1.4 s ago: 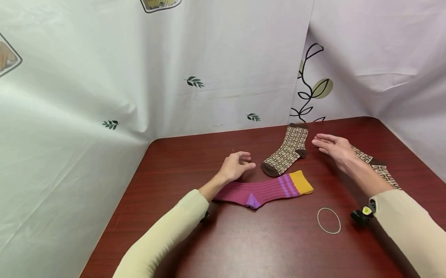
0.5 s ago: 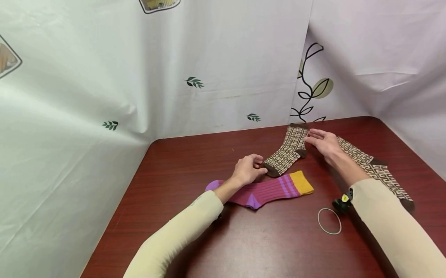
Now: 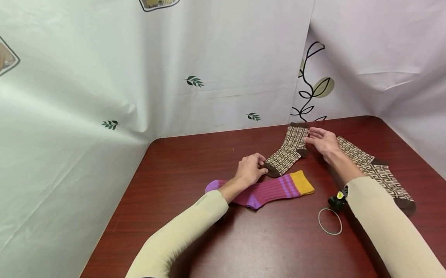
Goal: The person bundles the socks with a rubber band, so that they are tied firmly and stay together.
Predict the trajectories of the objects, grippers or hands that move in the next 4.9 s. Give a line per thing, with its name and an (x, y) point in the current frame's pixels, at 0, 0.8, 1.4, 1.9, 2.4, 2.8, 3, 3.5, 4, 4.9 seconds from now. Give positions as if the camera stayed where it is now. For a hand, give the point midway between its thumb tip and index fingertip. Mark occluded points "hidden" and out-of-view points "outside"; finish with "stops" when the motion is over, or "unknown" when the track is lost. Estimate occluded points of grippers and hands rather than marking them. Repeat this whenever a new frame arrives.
brown and cream patterned sock: (290, 152) (287, 154) (280, 157) (276, 158) (276, 158) (276, 158) (276, 158) (276, 158) (273, 158) (267, 160)
left hand: (265, 166) (259, 165) (245, 164) (241, 164) (241, 163) (240, 163) (240, 164) (238, 162) (235, 157) (229, 155)
right hand: (307, 132) (307, 132) (306, 134) (303, 136) (302, 138) (301, 140) (301, 140) (303, 139) (299, 137) (294, 137)

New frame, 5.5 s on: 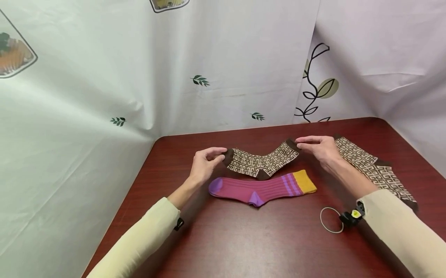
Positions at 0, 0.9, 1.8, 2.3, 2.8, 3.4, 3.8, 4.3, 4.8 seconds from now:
brown and cream patterned sock: (262, 164) (253, 165) (251, 168) (250, 172) (252, 178) (253, 181) (253, 182) (257, 185) (258, 185)
left hand: (222, 154) (207, 155) (202, 163) (200, 169) (199, 171) (199, 175) (199, 174) (203, 177) (208, 177)
right hand: (295, 142) (292, 153) (295, 163) (295, 169) (298, 171) (303, 176) stops

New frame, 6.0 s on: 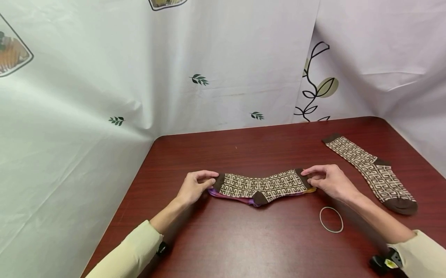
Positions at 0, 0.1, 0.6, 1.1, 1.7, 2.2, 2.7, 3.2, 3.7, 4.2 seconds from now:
left hand: (213, 181) (214, 181) (214, 182) (215, 185) (215, 187) (215, 186) (214, 185) (214, 175) (226, 166) (253, 169)
right hand: (306, 181) (306, 181) (306, 182) (303, 180) (304, 181) (306, 181) (306, 181) (321, 167) (342, 151) (360, 143)

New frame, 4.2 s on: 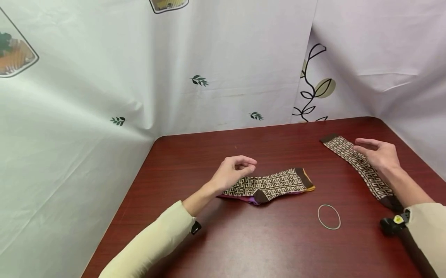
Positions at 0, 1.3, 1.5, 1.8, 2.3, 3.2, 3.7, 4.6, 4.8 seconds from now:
brown and cream patterned sock: (364, 167) (346, 176) (343, 175) (343, 176) (343, 176) (343, 175) (343, 175) (341, 172) (340, 171)
left hand: (254, 168) (321, 204) (325, 207) (328, 208) (336, 210) (341, 213) (341, 213) (329, 201) (328, 199)
right hand: (357, 143) (356, 161) (351, 161) (349, 155) (342, 146) (336, 144) (335, 144) (344, 136) (347, 136)

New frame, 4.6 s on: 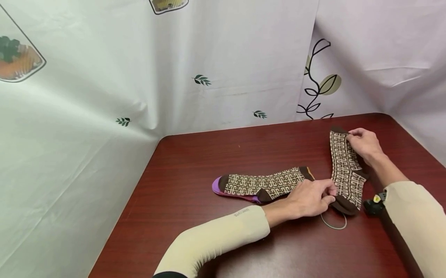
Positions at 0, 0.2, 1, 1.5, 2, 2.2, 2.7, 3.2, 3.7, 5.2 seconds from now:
brown and cream patterned sock: (347, 171) (345, 170) (334, 163) (317, 160) (302, 163) (304, 165) (290, 167) (280, 169) (275, 172) (271, 185)
left hand: (334, 201) (332, 199) (310, 187) (285, 178) (265, 177) (266, 178) (250, 175) (234, 172) (225, 172) (223, 177)
right hand: (350, 134) (353, 134) (350, 129) (345, 129) (341, 132) (341, 133) (331, 138) (327, 147) (322, 155) (319, 176)

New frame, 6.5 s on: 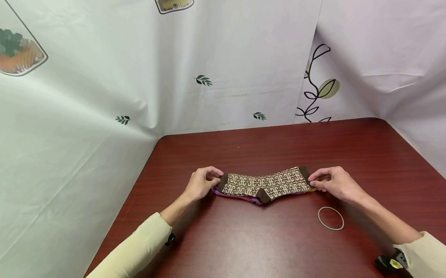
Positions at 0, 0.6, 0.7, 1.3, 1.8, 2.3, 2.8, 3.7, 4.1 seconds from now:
left hand: (218, 180) (218, 181) (218, 181) (218, 180) (217, 166) (235, 159) (269, 170) (298, 188) (297, 189)
right hand: (309, 185) (308, 184) (309, 184) (310, 183) (312, 178) (319, 178) (322, 188) (320, 206) (320, 212)

